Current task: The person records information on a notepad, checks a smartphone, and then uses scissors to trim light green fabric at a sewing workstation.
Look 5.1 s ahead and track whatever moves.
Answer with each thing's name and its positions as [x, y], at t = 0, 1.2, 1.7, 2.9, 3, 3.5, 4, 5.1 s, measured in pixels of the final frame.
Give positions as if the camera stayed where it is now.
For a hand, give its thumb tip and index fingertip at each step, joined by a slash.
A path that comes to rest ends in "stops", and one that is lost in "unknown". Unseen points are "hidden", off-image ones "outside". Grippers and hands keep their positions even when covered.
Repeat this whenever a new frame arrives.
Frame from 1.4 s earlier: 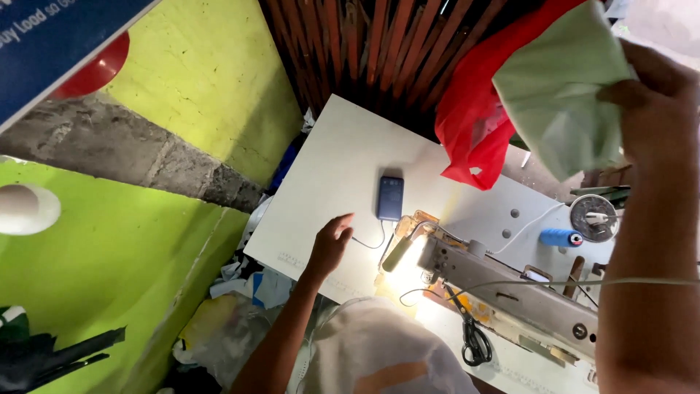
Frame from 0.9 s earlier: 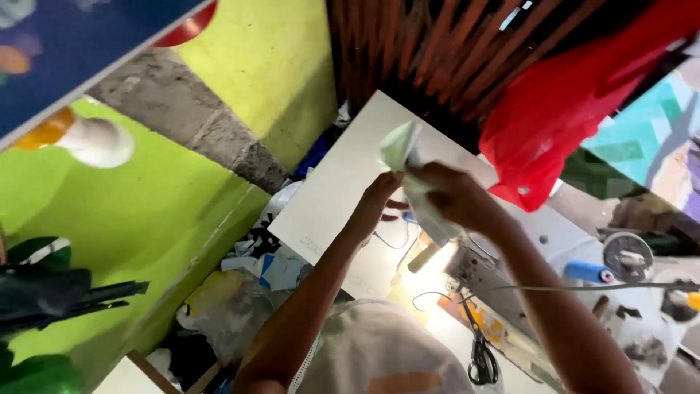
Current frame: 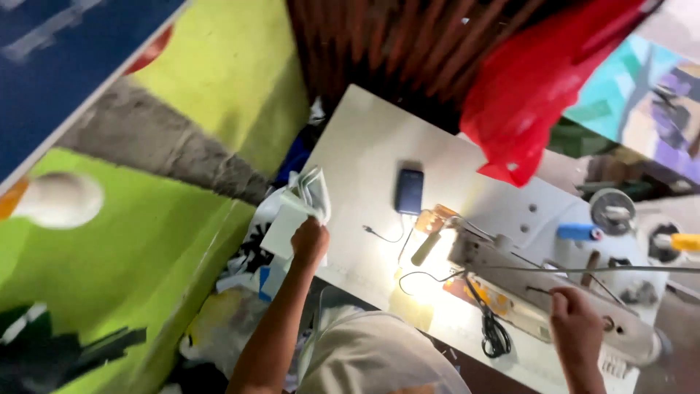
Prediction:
light green fabric piece: [301, 210] [312, 231] [335, 227] [350, 226] [350, 226] [345, 224] stops
black-handled scissors: [490, 323] [490, 323] [490, 323] [491, 322] [491, 325] [428, 347] [384, 278] [373, 267]
left hand: [321, 226]/[318, 232] [288, 253]/[282, 239] [274, 247]/[268, 229] [350, 195]/[350, 197] [349, 200]/[351, 198] [350, 206]/[352, 209] [344, 211]/[350, 202] [341, 218]/[344, 200]
right hand: [558, 298]/[550, 291] [327, 254]/[337, 243] [399, 241]/[398, 239] [494, 344]/[499, 331] [488, 346]/[497, 339] [434, 376]/[430, 374] [379, 302]/[396, 304] [377, 294]/[380, 284]

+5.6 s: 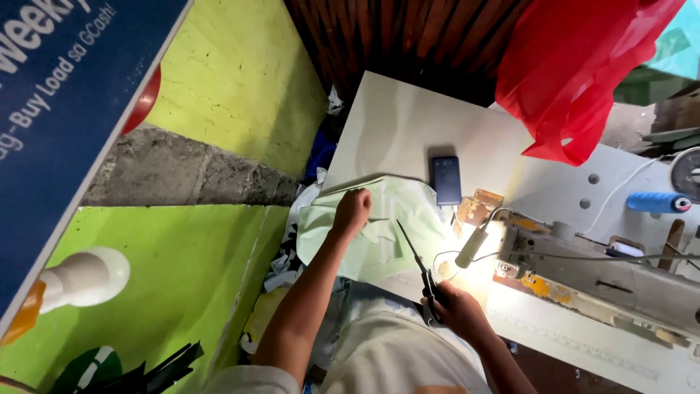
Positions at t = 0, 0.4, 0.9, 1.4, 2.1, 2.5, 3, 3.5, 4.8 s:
black-handled scissors: [425, 276] [434, 277] [431, 274] [422, 268] [404, 262] [406, 263] [414, 264] [426, 274] [401, 266]
left hand: [366, 201]/[369, 206] [375, 186]/[378, 184] [376, 193]/[375, 191] [375, 209]/[377, 211] [365, 227]/[366, 228] [366, 229]/[366, 229] [373, 226]/[373, 227] [375, 186]/[375, 184] [363, 230]/[365, 228]
right hand: [423, 300]/[434, 302] [429, 304]/[437, 306] [428, 300]/[439, 302] [418, 296]/[439, 297] [413, 293]/[420, 282] [415, 292]/[421, 281] [421, 292]/[426, 282] [423, 302]/[435, 299] [409, 294]/[417, 283]

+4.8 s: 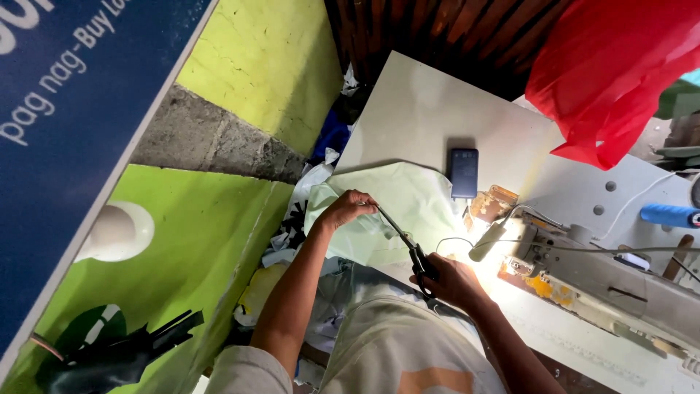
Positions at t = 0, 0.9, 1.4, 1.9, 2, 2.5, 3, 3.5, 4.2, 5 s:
light green fabric piece: [383, 214] [385, 214] [384, 213] [368, 215] [365, 217] [387, 217] [386, 206] [391, 204] [402, 119] [406, 117]
black-handled scissors: [415, 253] [420, 257] [525, 364] [547, 319] [548, 314] [547, 308] [543, 297] [535, 298] [540, 304] [540, 304]
red bag: [602, 79] [602, 79] [602, 79] [602, 79] [602, 79] [602, 79] [602, 79] [602, 79] [602, 79] [634, 27]
left hand: [378, 213]/[379, 211] [379, 215]/[380, 213] [321, 234]/[308, 222] [302, 236]/[298, 236] [300, 231]/[302, 227] [355, 222]/[343, 212] [382, 218]/[376, 211] [387, 216]/[381, 202] [389, 133]/[383, 106] [558, 112]/[565, 103]
right hand: [418, 281]/[427, 271] [427, 288]/[431, 278] [528, 388]/[526, 382] [535, 337]/[551, 337] [536, 332]/[550, 331] [532, 321]/[548, 320] [532, 311]/[542, 307] [529, 308]/[536, 304] [576, 329]/[575, 325] [570, 76]/[626, 33]

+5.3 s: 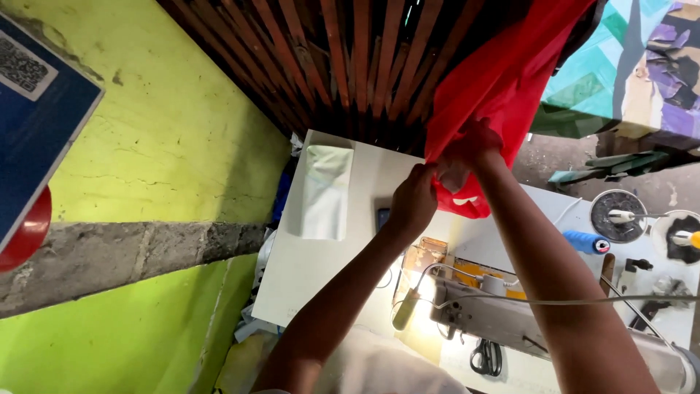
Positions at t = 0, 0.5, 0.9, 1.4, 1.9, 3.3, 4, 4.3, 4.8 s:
light green garment with zipper: hidden [509, 135] [475, 206] [328, 262] [294, 291] [306, 287] [324, 285] [308, 289] [303, 291]
red bag: [492, 98] [471, 101] [477, 134] stops
left hand: [433, 184]/[441, 172] [440, 176]/[436, 152] [429, 211]/[404, 136] [310, 253]/[311, 242] [282, 293]/[286, 275] [291, 319]/[279, 308] [267, 306]/[269, 300] [224, 330]/[228, 333] [227, 327]/[231, 326]
right hand: [430, 148]/[457, 128] [532, 128]/[521, 109] [495, 203]/[484, 185] [478, 222]/[463, 221] outside/[405, 386] [366, 328]/[364, 311] [383, 334]/[388, 323] [378, 336]/[383, 326] [302, 343]/[305, 325]

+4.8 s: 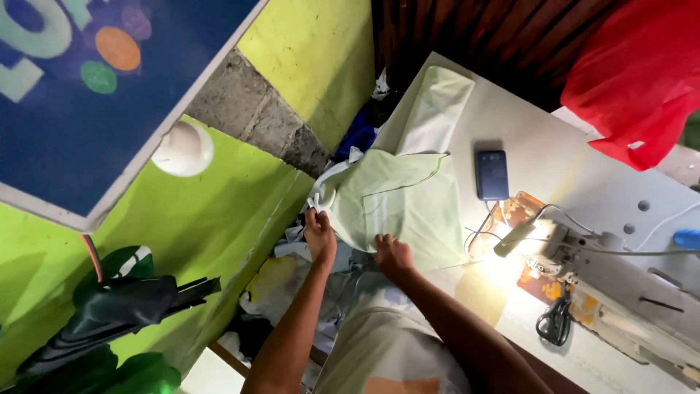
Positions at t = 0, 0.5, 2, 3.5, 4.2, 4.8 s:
light green garment with zipper: [394, 206] [412, 206] [413, 203] stops
black-handled scissors: [559, 314] [559, 314] [559, 314] [540, 351] [507, 339] [504, 322]
left hand: [320, 212]/[322, 214] [373, 205]/[374, 199] [444, 276]/[448, 273] [455, 269]/[456, 268] [453, 267]/[455, 261] [460, 269]/[460, 265]
right hand: [372, 256]/[379, 242] [474, 246]/[469, 249] [536, 334]/[536, 322] [523, 372]/[534, 376] [493, 367]/[515, 363] [493, 353]/[520, 349]

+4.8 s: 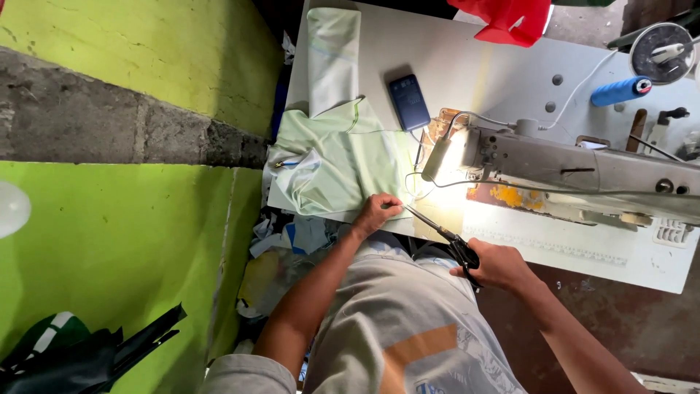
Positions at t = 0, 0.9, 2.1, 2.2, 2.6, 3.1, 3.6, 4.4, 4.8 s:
black-handled scissors: [455, 243] [445, 237] [445, 238] [445, 238] [465, 247] [466, 254] [462, 254] [449, 242] [447, 237]
left hand: [403, 209]/[403, 205] [392, 208]/[392, 206] [393, 208]/[394, 207] [393, 208]/[394, 206] [345, 191]/[344, 182] [398, 199]/[396, 194] [404, 205]/[403, 200] [404, 208]/[404, 207] [401, 208]/[401, 206]
right hand: [451, 275]/[475, 261] [443, 266]/[465, 254] [444, 264]/[464, 256] [444, 264]/[465, 255] [462, 275]/[484, 268] [464, 282]/[486, 277] [461, 283]/[481, 275] [446, 272]/[466, 260] [445, 266]/[464, 254]

